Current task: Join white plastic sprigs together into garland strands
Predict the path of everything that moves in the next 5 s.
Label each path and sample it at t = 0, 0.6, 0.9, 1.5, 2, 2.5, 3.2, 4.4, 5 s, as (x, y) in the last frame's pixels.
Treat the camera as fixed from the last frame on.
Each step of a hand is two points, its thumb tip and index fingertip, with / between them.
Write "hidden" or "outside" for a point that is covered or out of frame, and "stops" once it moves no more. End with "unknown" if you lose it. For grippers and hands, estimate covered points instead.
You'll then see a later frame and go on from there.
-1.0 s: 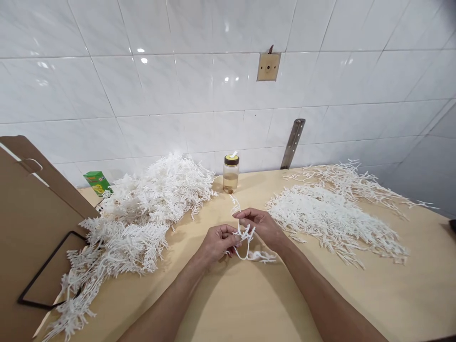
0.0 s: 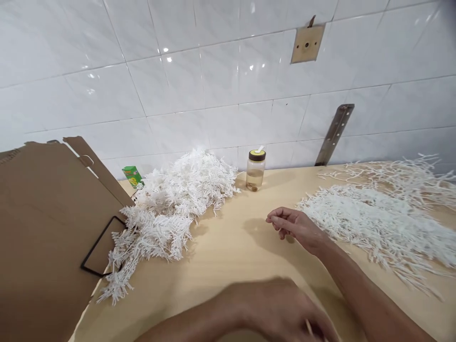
leafy white plastic sprig: hidden hidden hidden hidden (201, 155) (202, 157) (293, 254) (261, 234) (260, 234)
right hand: (273, 218)/(270, 220) (256, 228)/(255, 231) (253, 225)/(251, 228) (253, 224)/(250, 226) (253, 224)/(250, 227) (253, 224)/(249, 226) (267, 207)/(260, 218) (283, 212)/(284, 218) (275, 215)/(277, 219)

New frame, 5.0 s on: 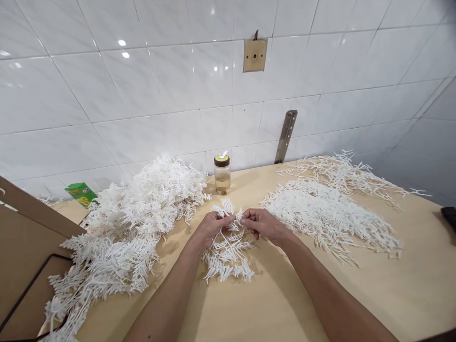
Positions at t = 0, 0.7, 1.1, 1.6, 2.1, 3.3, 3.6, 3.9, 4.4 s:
left hand: (237, 217)/(234, 222) (240, 220)/(236, 227) (240, 221)/(236, 231) (237, 221)/(232, 229) stops
right hand: (241, 222)/(244, 224) (244, 218)/(240, 219) (245, 221)/(242, 223) (243, 217)/(242, 222) (253, 208)/(252, 206) (258, 207)/(257, 206) (239, 221)/(237, 224) stops

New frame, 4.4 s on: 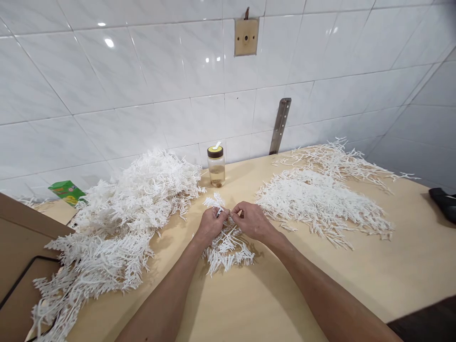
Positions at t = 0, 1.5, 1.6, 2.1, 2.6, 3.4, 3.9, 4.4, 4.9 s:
right hand: (234, 214)/(234, 218) (235, 213)/(235, 219) (235, 213)/(235, 219) (234, 215)/(234, 222) (249, 204)/(248, 205) (236, 218)/(237, 225) (243, 212)/(244, 217) (247, 203)/(245, 205) (233, 219)/(234, 226)

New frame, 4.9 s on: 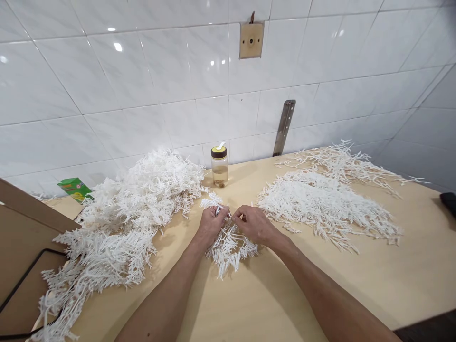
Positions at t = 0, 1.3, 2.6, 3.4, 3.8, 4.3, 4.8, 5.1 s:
leafy white plastic sprig: (229, 239) (222, 245) stops
left hand: (230, 205)/(226, 215) (235, 215)/(234, 225) (235, 211)/(225, 219) (238, 214)/(226, 221) (237, 213)/(224, 220) stops
right hand: (236, 219)/(236, 226) (245, 206)/(245, 206) (240, 210)/(241, 214) (244, 211)/(242, 214) (242, 209)/(241, 213) (242, 209)/(240, 213) (264, 201)/(260, 201) (243, 208)/(241, 211)

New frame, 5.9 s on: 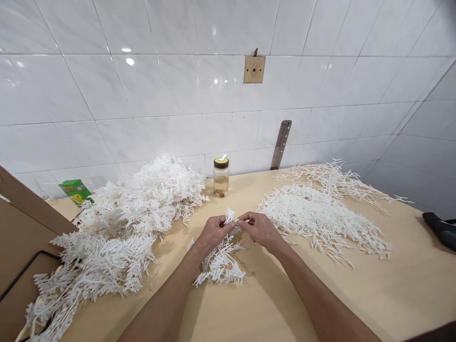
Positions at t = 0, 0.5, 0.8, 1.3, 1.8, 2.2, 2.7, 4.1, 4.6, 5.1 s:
right hand: (239, 221)/(240, 226) (241, 223)/(241, 227) (240, 223)/(238, 224) (239, 221)/(238, 223) (237, 221)/(236, 224) (238, 221)/(237, 224) (242, 221)/(241, 224) (239, 221)/(236, 222) (240, 218)/(239, 223) (261, 211)/(259, 210)

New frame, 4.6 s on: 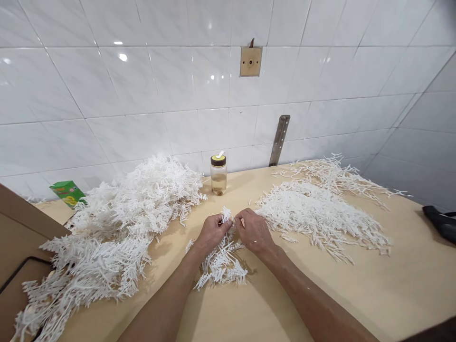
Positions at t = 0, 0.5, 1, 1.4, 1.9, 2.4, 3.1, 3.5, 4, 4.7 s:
left hand: (237, 222)/(227, 229) (232, 217)/(223, 226) (234, 219)/(228, 223) (233, 219)/(226, 225) (229, 220)/(224, 224) (233, 217)/(229, 222) (235, 223)/(229, 226) (234, 218)/(226, 226) (231, 221)/(224, 227) (230, 214)/(225, 224)
right hand: (239, 217)/(238, 221) (260, 209)/(258, 208) (237, 219)/(235, 222) (238, 221)/(235, 223) (258, 213)/(255, 216) (239, 217)/(236, 219) (237, 220)/(237, 226) (237, 220)/(236, 224) (234, 227)/(236, 234) (248, 212)/(246, 212)

